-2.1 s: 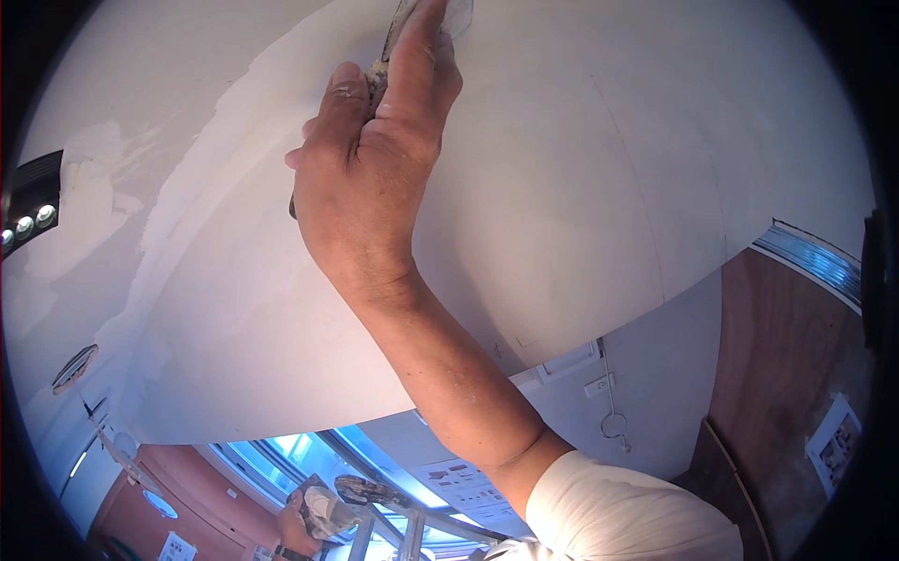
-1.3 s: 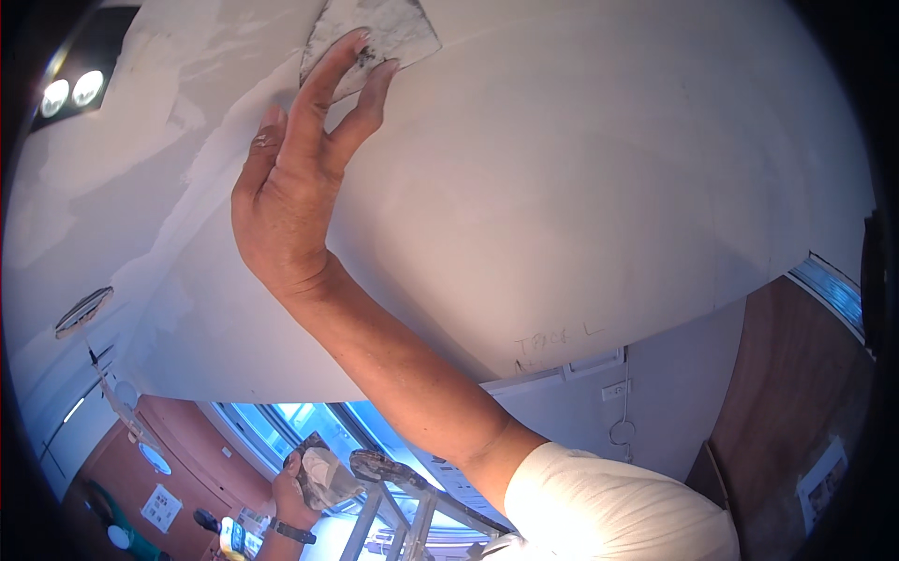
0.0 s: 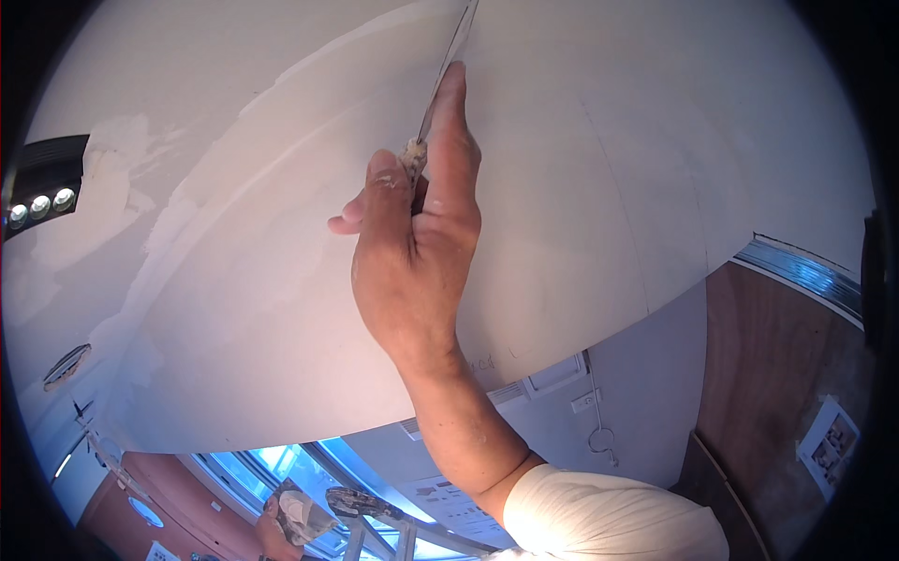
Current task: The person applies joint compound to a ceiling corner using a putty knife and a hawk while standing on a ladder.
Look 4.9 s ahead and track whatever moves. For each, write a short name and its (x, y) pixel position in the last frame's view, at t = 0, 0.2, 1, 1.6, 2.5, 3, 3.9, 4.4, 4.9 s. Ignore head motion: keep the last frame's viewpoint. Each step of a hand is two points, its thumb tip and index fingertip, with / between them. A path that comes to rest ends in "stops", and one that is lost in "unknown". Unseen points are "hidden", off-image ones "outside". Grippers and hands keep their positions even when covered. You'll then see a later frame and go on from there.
putty knife: (428, 115) (455, 88) (388, 93) (468, 52) (228, 185) (167, 276) (278, 472) (281, 471) (281, 460)
metal hawk with joint compound: (299, 513) (299, 510) (299, 516) (294, 503) (288, 506) (286, 505) (265, 492) (257, 502) (259, 501)
left hand: (272, 497)/(286, 490) (272, 495)/(286, 486) (282, 503)/(293, 494) (280, 498)/(294, 498) (258, 491)/(270, 483) (254, 495)/(265, 486) (240, 491)/(248, 487) (240, 503)/(248, 494) (236, 496)/(243, 482)
right hand: (391, 170)/(453, 82) (421, 137)/(478, 59) (361, 204)/(400, 95) (427, 133)/(476, 52) (201, 252)/(223, 180) (164, 341)/(158, 283) (307, 494)/(279, 472) (320, 488)/(286, 472) (321, 483)/(290, 461)

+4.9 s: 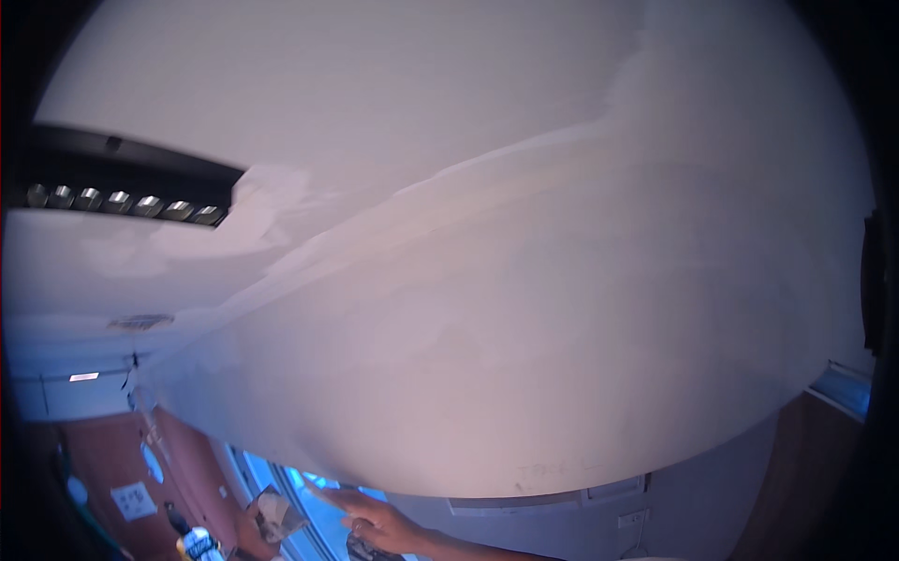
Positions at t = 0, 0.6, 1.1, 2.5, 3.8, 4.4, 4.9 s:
putty knife: (320, 491) (327, 499) (303, 505) (326, 547) outside outside outside
metal hawk with joint compound: (277, 513) (275, 504) (272, 506) (266, 558) outside outside outside
left hand: (256, 499)/(270, 492) (244, 489)/(258, 482) (243, 489)/(258, 483) (230, 536)/(243, 529) (215, 558)/(224, 560) (211, 560)/(219, 559) outside
right hand: (349, 523)/(328, 495) (333, 531)/(320, 511) (331, 524)/(302, 505) (331, 544)/(327, 550) outside outside outside/(304, 553)

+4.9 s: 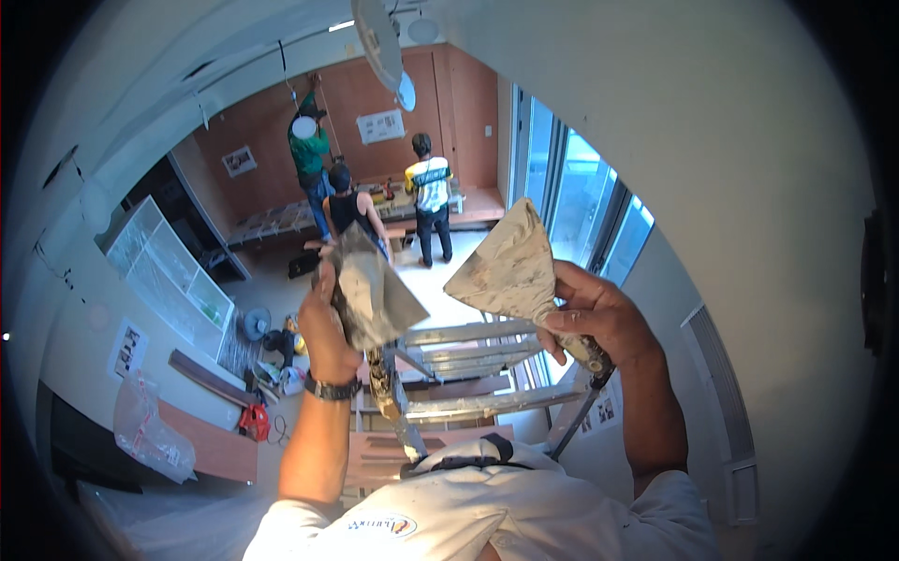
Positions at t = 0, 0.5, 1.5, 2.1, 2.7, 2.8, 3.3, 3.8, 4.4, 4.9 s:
putty knife: (523, 285) (515, 44) outside outside outside outside hidden hidden outside outside
metal hawk with joint compound: (371, 290) (369, 305) (379, 294) (381, 294) (382, 291) (382, 292) (385, 292) (386, 289) (385, 293) (387, 298)
left hand: (328, 268)/(349, 255) (331, 281)/(348, 269) (339, 274)/(350, 261) (336, 273)/(350, 264) (337, 272)/(349, 262) (338, 272)/(350, 261) (342, 269)/(356, 259) (349, 263)/(363, 254) (344, 270)/(359, 258) (342, 276)/(355, 262)
right hand: (553, 320)/(525, 265) (576, 110)/(555, 19) outside outside outside outside unknown

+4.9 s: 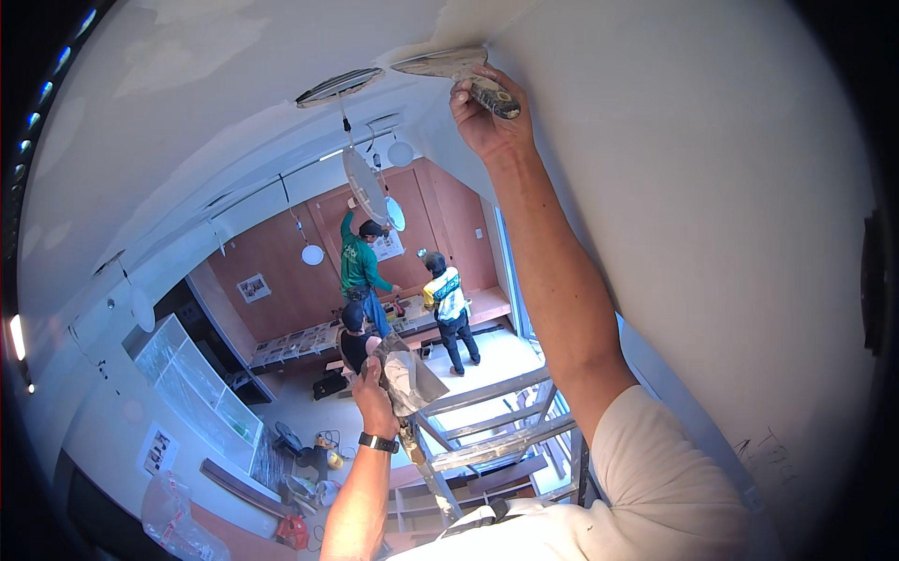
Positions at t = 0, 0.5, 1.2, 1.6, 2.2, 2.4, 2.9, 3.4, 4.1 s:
putty knife: (458, 70) (513, 22) hidden (517, 315) (493, 355) (527, 335) (555, 309) (529, 287) (496, 295)
metal hawk with joint compound: (407, 377) (405, 373) (400, 368) (404, 377) (444, 361) (456, 347) (440, 312) (450, 307) (445, 306)
left hand: (370, 363)/(378, 354) (373, 355)/(383, 350) (369, 358)/(376, 351) (369, 361)/(377, 352) (396, 340)/(415, 328) (411, 327)/(429, 317) (402, 286)/(423, 279) (423, 277)/(438, 290) (423, 277)/(434, 283)
right hand: (486, 64)/(483, 67) (562, 6)/(545, 8) unknown

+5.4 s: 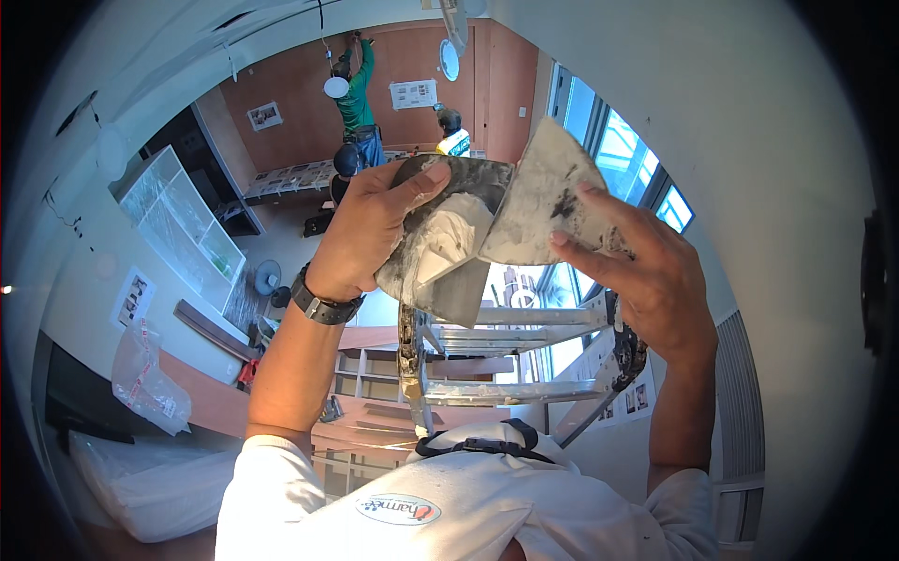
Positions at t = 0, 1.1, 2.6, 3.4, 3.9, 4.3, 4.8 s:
putty knife: (555, 208) outside outside outside outside hidden outside
metal hawk with joint compound: (444, 238) (434, 288) (427, 288) stops
left hand: (439, 164)/(455, 176) (395, 247)/(411, 256) (395, 248)/(407, 258) (394, 249)/(409, 262) (392, 248)/(406, 265) (395, 245)/(409, 259) (391, 244)/(406, 255)
right hand: (602, 253)/(558, 241) outside outside outside outside unknown

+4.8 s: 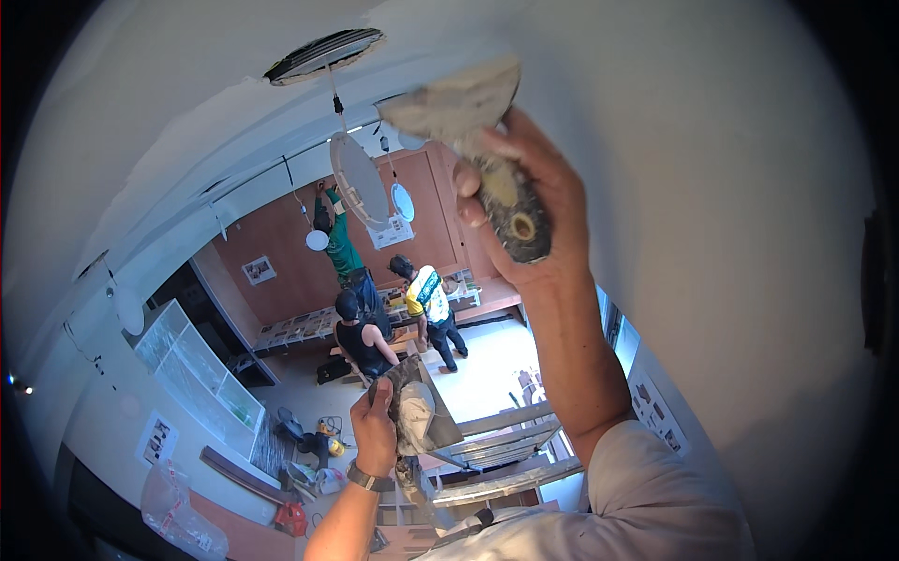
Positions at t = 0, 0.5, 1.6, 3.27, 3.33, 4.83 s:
putty knife: (471, 133) (453, 103) (484, 28) (496, 336) (497, 337) (454, 60)
metal hawk with joint compound: (419, 410) (423, 409) (423, 407) (394, 368) (392, 368) (403, 396)
left hand: (382, 382)/(398, 388) (385, 382)/(398, 396) (386, 382)/(402, 390) (351, 351)/(378, 338) (351, 354)/(378, 337) (356, 378)/(369, 376)
right hand: (513, 129)/(473, 98) (471, 104)/(461, 93) (514, 16)/(488, 13) (535, 372)/(492, 355) (530, 375)/(499, 357) (477, 55)/(471, 56)

